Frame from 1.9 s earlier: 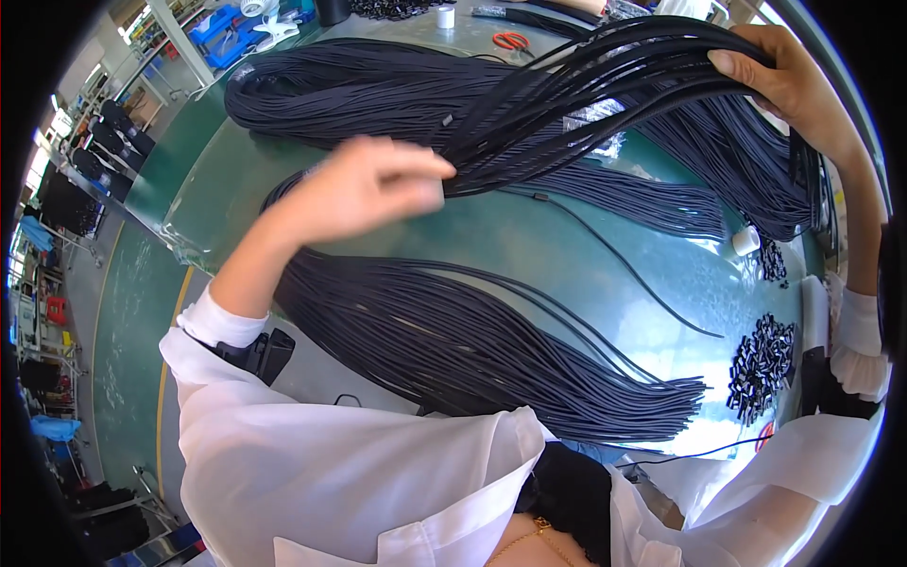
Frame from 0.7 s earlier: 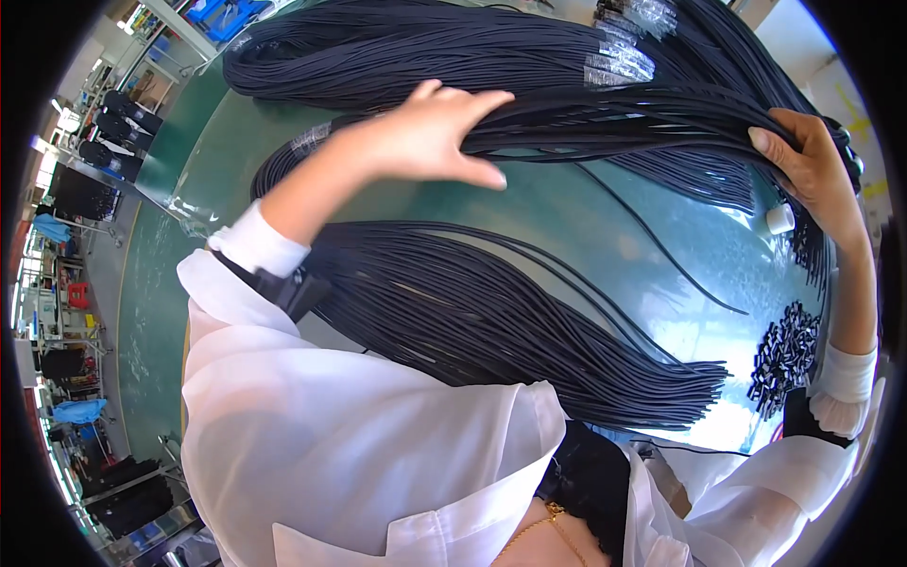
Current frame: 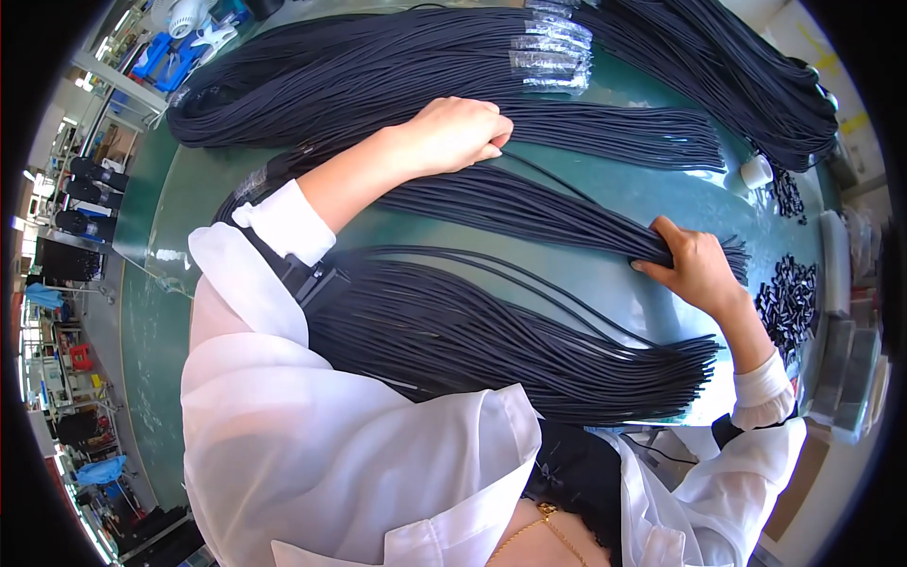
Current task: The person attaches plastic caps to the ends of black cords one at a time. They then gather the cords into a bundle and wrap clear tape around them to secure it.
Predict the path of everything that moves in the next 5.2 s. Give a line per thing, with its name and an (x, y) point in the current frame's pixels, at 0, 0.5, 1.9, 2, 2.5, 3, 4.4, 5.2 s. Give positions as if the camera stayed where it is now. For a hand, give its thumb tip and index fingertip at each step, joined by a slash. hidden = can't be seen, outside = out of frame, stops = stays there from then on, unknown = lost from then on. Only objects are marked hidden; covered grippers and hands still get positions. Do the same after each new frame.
bundle of black cords: (517, 206) (475, 179) (465, 170) (455, 169) (439, 158) (437, 157) (528, 133) (521, 144)
second bunch of black cords: (584, 129) (584, 129) (584, 129) (584, 129) (496, 118) hidden hidden hidden
single black cord: (570, 186) (543, 118) hidden hidden hidden hidden hidden hidden
roll of clear tape: (755, 172) (755, 172) (755, 172) (755, 172) (755, 172) (755, 172) (755, 172) (736, 134)
left hand: (493, 149)/(489, 136) (482, 83)/(477, 85) (378, 167)/(367, 150) (359, 160)/(346, 136) (343, 216)/(322, 153) (351, 220)/(337, 131) (399, 193)/(403, 143) (405, 188)/(410, 141)
right hand: (645, 268)/(660, 238) (584, 153)/(577, 100) (563, 199)/(579, 164) (569, 202)/(582, 164) (602, 167)/(602, 121) (462, 219)/(435, 178) (508, 167)/(511, 105) (739, 148)/(747, 131)

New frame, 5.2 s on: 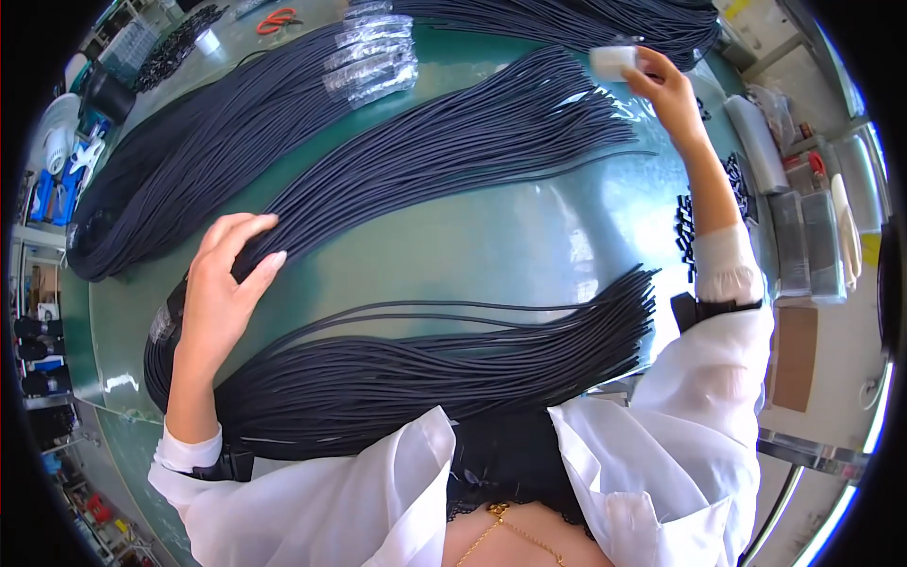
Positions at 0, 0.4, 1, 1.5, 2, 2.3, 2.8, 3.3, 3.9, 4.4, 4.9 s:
bundle of black cords: (376, 167) (317, 185) (320, 196) (319, 197) (312, 182) (305, 176) (300, 175) (300, 169) (297, 170) (294, 157) (286, 173)
roll of clear tape: (612, 62) (315, 262) (277, 247) (286, 270) (283, 277) (285, 282) (267, 267) (267, 267) (267, 267) (259, 215) (284, 216)
left hand: (281, 259)/(268, 210) (300, 230)/(294, 209) (260, 235)/(262, 205) (268, 257)/(255, 224) (267, 234)/(258, 215) (256, 229)/(254, 215) (254, 230)/(249, 213) (258, 235)/(256, 224) (254, 231)/(254, 218) (249, 217)/(243, 191) (237, 232)/(230, 209)
right hand: (619, 76)/(624, 55) (345, 257)/(327, 213) (317, 254)/(312, 247) (317, 279)/(318, 269) (315, 282)/(325, 277) (309, 241)/(301, 239) (312, 218)/(301, 209) (330, 196)/(332, 192) (296, 235)/(306, 217) (282, 220)/(294, 214) (322, 215)/(330, 206)

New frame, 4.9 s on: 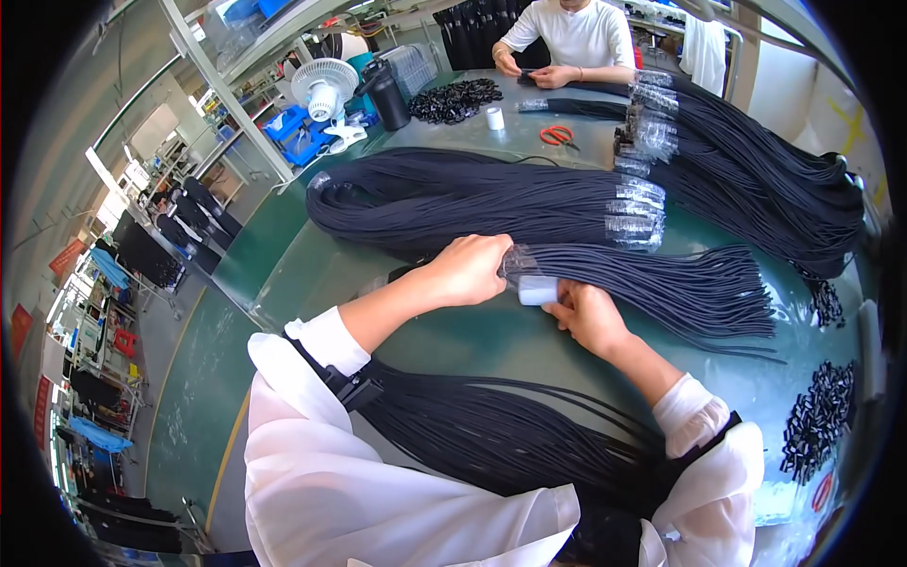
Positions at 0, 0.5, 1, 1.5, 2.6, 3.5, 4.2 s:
bundle of black cords: (553, 262) (572, 298) (569, 306) (558, 308) (551, 268) (546, 325) (549, 290)
roll of clear tape: (537, 289) (532, 264) (526, 237) (520, 211) (511, 298) (502, 285) (518, 308)
left hand: (497, 279)/(499, 261) (513, 309)/(517, 286) (517, 317)/(524, 295) (515, 324)/(517, 297) (491, 292)/(494, 272) (485, 345)/(485, 309) (489, 319)/(483, 293)
right hand: (551, 304)/(558, 301) (553, 258)/(566, 255) (513, 280)/(510, 280) (530, 204)/(526, 192) (531, 320)/(517, 294) (502, 267)/(501, 265) (526, 336)/(517, 327)

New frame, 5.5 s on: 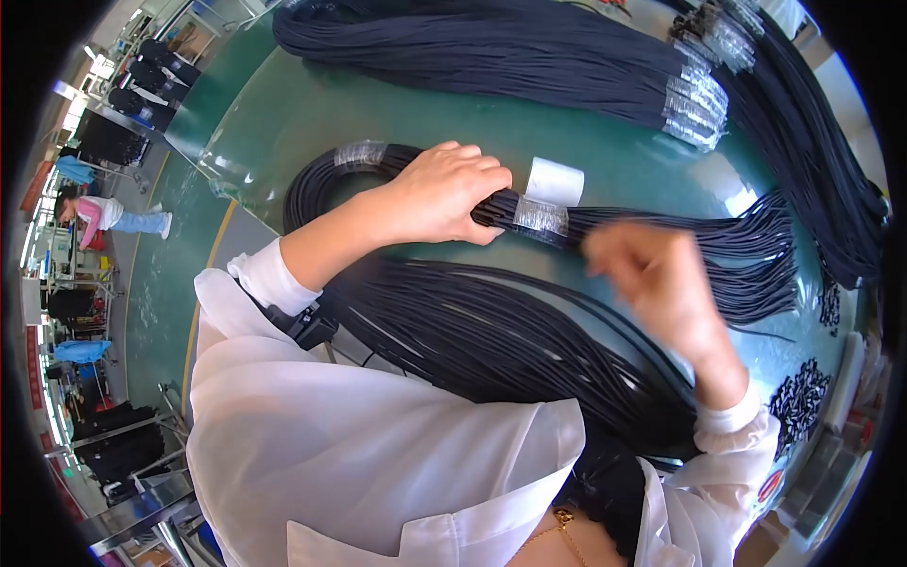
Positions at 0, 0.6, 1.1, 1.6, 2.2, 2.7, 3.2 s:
bundle of black cords: (571, 227) (565, 187) (587, 202) (584, 209) (590, 188) (586, 225) (597, 176)
roll of clear tape: (554, 183) (555, 158) (565, 170) (561, 152) (581, 158) (565, 166) (569, 231)
left hand: (491, 223)/(492, 183) (503, 197)/(497, 165) (497, 210)/(494, 175) (502, 208)/(503, 172) (502, 203)/(496, 173) (501, 222)/(510, 183) (519, 183)/(513, 148)
right hand: (592, 237)/(586, 214) (567, 182)/(549, 157) (576, 257)/(562, 231) (565, 162)/(554, 133) (586, 230)/(584, 199) (550, 170)/(569, 157) (557, 262)/(574, 232)

